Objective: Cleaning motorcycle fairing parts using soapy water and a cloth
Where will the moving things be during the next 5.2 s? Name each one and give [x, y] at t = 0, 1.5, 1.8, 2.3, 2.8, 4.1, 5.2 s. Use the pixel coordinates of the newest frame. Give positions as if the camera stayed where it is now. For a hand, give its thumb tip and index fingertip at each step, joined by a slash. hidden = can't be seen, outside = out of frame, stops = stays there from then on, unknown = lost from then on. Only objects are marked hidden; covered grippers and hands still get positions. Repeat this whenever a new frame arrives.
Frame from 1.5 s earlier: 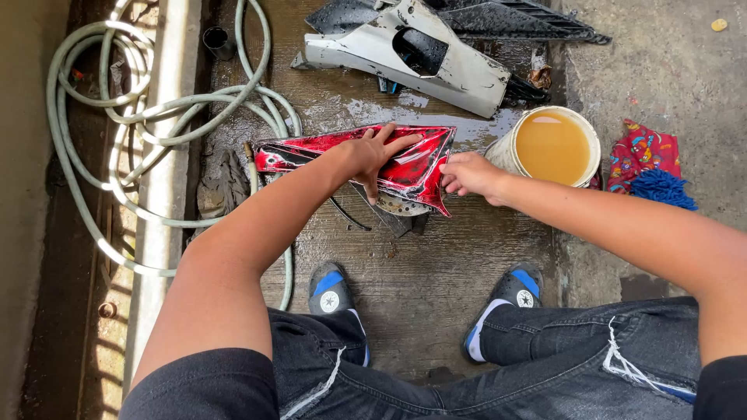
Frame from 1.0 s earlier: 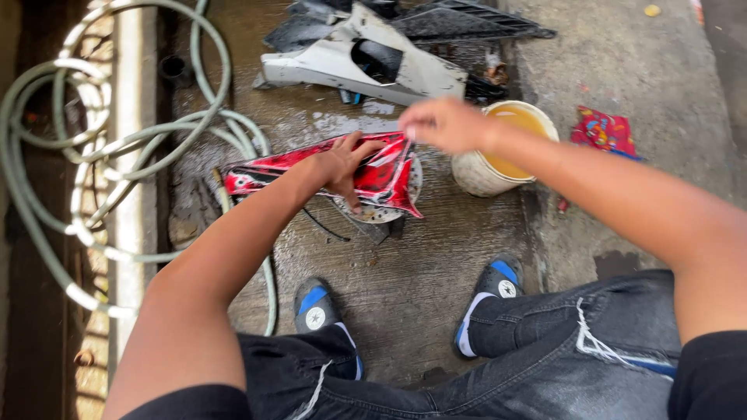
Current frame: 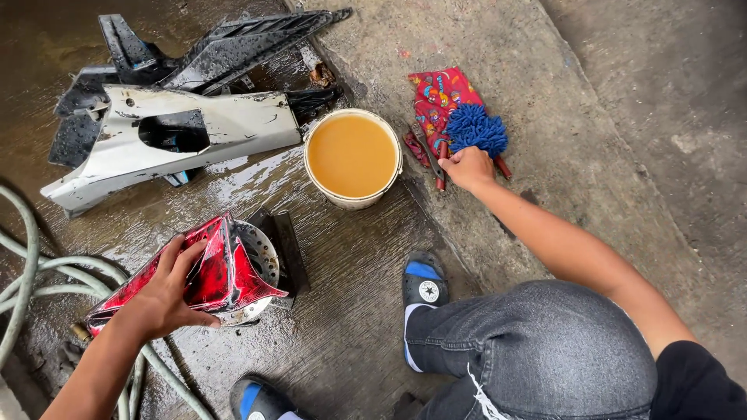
red and black motorcycle fairing panel: [190, 278] [190, 260] [190, 260] [186, 268] [183, 276] stops
small gray scrubbing pad: hidden [355, 140] [359, 152] [273, 139] [251, 246] [248, 226] [254, 228]
left hand: [216, 332]/[207, 241] [237, 302]/[231, 217] [236, 299]/[230, 218] [227, 303]/[231, 215] [234, 312]/[229, 223] [241, 315]/[231, 225] [244, 313]/[233, 224]
right hand: [444, 163]/[452, 169] [363, 153]/[360, 148] [374, 159]/[368, 155] [289, 137]/[272, 142] [272, 242]/[250, 247] [277, 216]/[247, 231] [285, 210]/[250, 232]

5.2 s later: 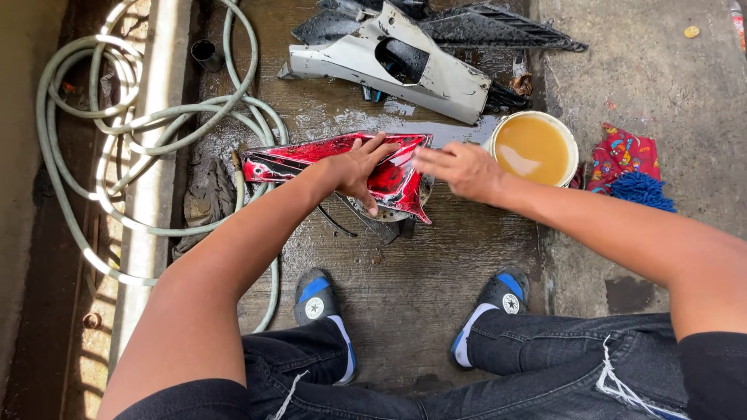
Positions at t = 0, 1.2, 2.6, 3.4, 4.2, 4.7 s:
small gray scrubbing pad: [413, 159] [408, 207] [414, 187] [415, 215] [413, 167] [417, 164]
right hand: [447, 158]/[410, 160] [441, 192]/[408, 209] [449, 178]/[416, 190] [449, 199]/[416, 219] [453, 168]/[409, 170] [455, 165]/[411, 166]

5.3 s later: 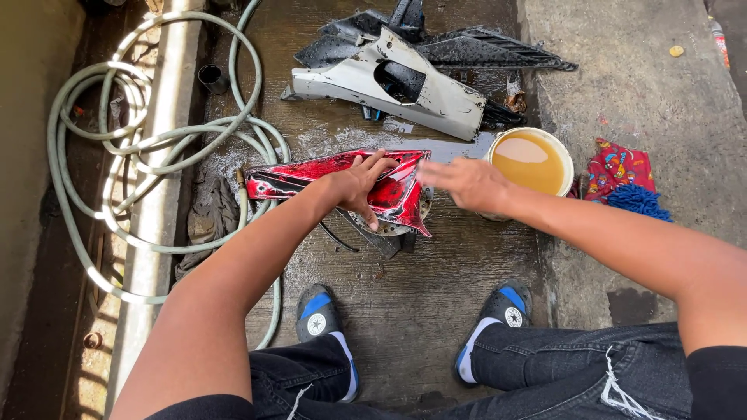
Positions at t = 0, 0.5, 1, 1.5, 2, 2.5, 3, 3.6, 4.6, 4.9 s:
small gray scrubbing pad: [419, 171] [416, 184] [414, 175] [397, 218] [404, 217] [424, 230] [423, 204] [420, 190] [414, 205] [406, 207]
left hand: [375, 236]/[397, 166] [375, 236]/[397, 165] [375, 235]/[397, 163] [373, 234]/[397, 164] [374, 234]/[397, 163] [391, 222]/[398, 162] stops
right hand: [455, 174]/[416, 174] [451, 185]/[411, 186] [449, 180]/[412, 178] [430, 211]/[396, 221] [433, 217]/[410, 222] [449, 227]/[426, 230] [460, 196]/[427, 205] [448, 192]/[424, 192] [440, 207]/[415, 208] [432, 210]/[408, 211]

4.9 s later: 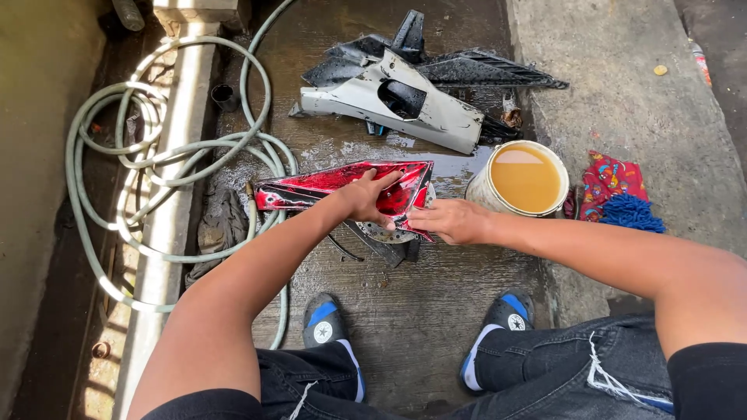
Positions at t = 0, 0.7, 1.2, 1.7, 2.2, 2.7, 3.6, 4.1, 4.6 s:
small gray scrubbing pad: [409, 218] [405, 219] [407, 201] [414, 188] [406, 197] [400, 209] [407, 191] [403, 203] [402, 206]
right hand: [434, 221]/[410, 222] [426, 216]/[404, 220] [429, 200]/[403, 207] [440, 188]/[415, 193] [436, 193]/[407, 203] [424, 207]/[404, 216] [433, 187]/[409, 196] [429, 198]/[405, 208] [426, 205]/[407, 213]

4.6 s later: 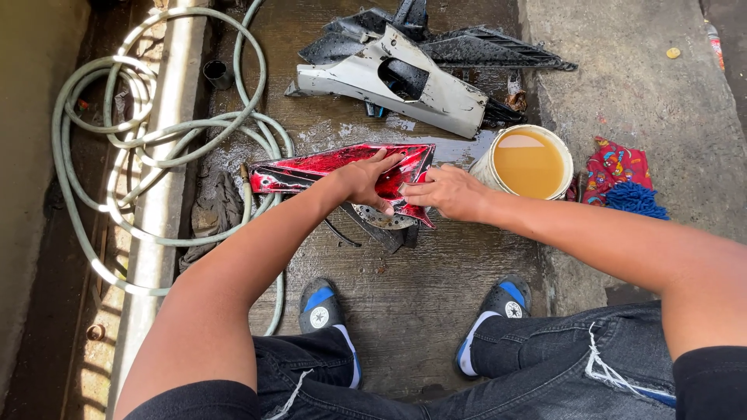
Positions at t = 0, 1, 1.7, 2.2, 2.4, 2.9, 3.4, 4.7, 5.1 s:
small gray scrubbing pad: [403, 191] [405, 188] [404, 185] [405, 198] [409, 182] [410, 189] [410, 212] [414, 209] [416, 202]
right hand: [427, 191]/[408, 199] [430, 186]/[408, 193] [430, 185]/[401, 190] [430, 197]/[406, 204] [438, 185]/[412, 190] [436, 189]/[413, 196] [434, 208]/[414, 217] [442, 206]/[419, 214] [445, 197]/[418, 208]

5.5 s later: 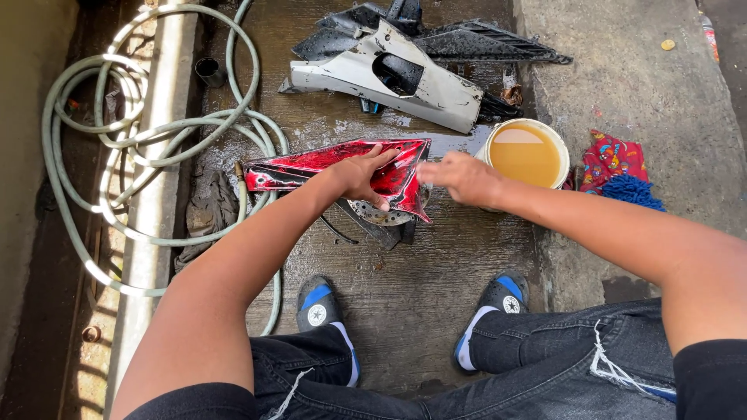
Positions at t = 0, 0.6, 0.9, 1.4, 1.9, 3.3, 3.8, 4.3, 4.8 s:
small gray scrubbing pad: [419, 173] [419, 169] [414, 183] [410, 185] [406, 185] [419, 214] [394, 211] [412, 192] [415, 178]
right hand: [447, 172]/[414, 178] [447, 170]/[411, 170] [441, 179]/[405, 184] [434, 185]/[401, 187] [429, 186]/[399, 189] [441, 216]/[423, 219] [415, 213]/[396, 215] [442, 187]/[413, 196] [447, 177]/[409, 180]

